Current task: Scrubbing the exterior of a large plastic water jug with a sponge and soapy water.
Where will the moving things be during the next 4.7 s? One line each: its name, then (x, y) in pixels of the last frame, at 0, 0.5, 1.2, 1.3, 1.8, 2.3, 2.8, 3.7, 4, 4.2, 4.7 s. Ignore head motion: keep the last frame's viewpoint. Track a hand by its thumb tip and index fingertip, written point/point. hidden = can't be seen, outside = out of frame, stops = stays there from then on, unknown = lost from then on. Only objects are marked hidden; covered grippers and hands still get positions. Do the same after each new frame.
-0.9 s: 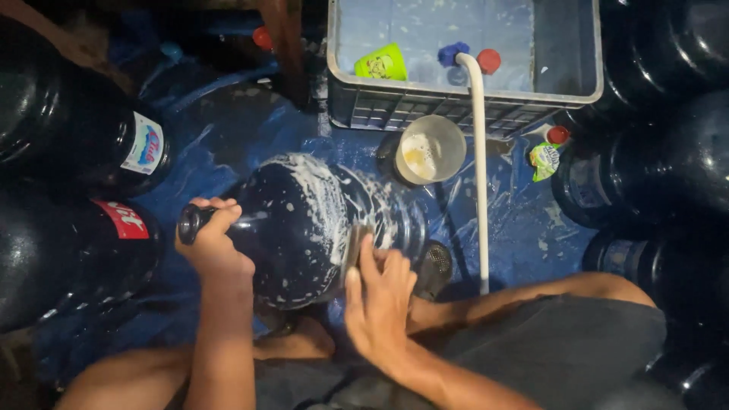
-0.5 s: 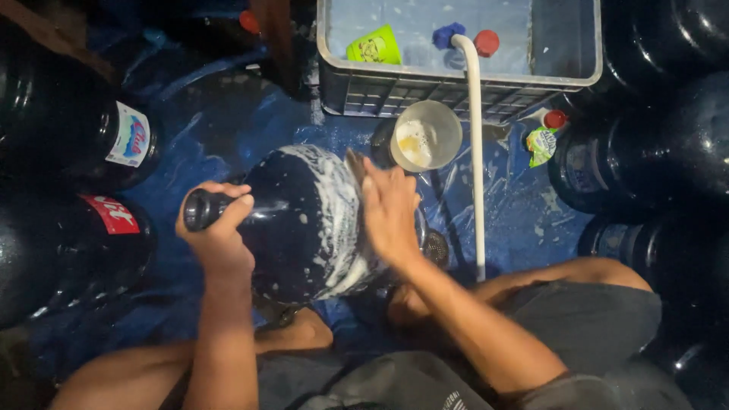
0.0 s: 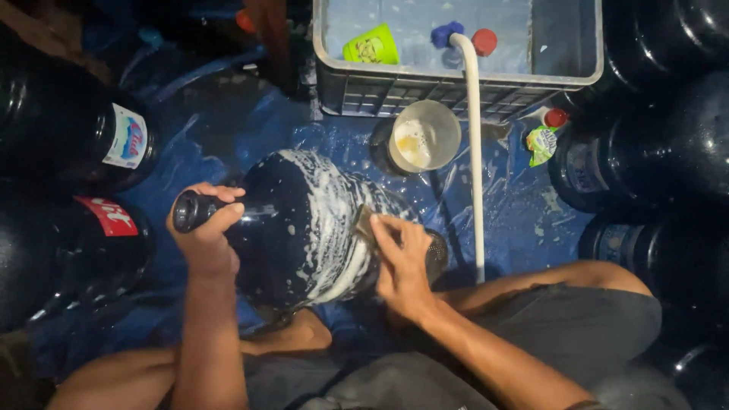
large soapy dark blue water jug: (308, 228) (307, 227) (305, 237) (308, 239) (304, 236) (296, 230) (296, 233) (297, 237) (296, 237) (292, 232) (291, 234)
small scrubbing sponge: (368, 223) (367, 198) (352, 188) (344, 175) (383, 225) (370, 233) (381, 208) (379, 212) (367, 210) (351, 216) (383, 205)
left hand: (249, 208)/(214, 197) (244, 197)/(209, 188) (245, 213)/(215, 206) (250, 213)/(217, 206) (234, 208)/(203, 214) (212, 201)/(181, 210) (220, 204)/(189, 204) (206, 201)/(177, 207) (209, 201)/(176, 206) (197, 189)/(164, 202) (192, 195)/(155, 215)
right hand: (379, 248)/(368, 216) (374, 221)/(369, 186) (354, 199)/(358, 184) (349, 178)/(349, 176) (373, 238)/(380, 214) (360, 250)/(369, 221) (387, 227)/(381, 200) (393, 228)/(380, 206) (382, 225)/(367, 204) (367, 234)/(353, 211) (394, 226)/(382, 201)

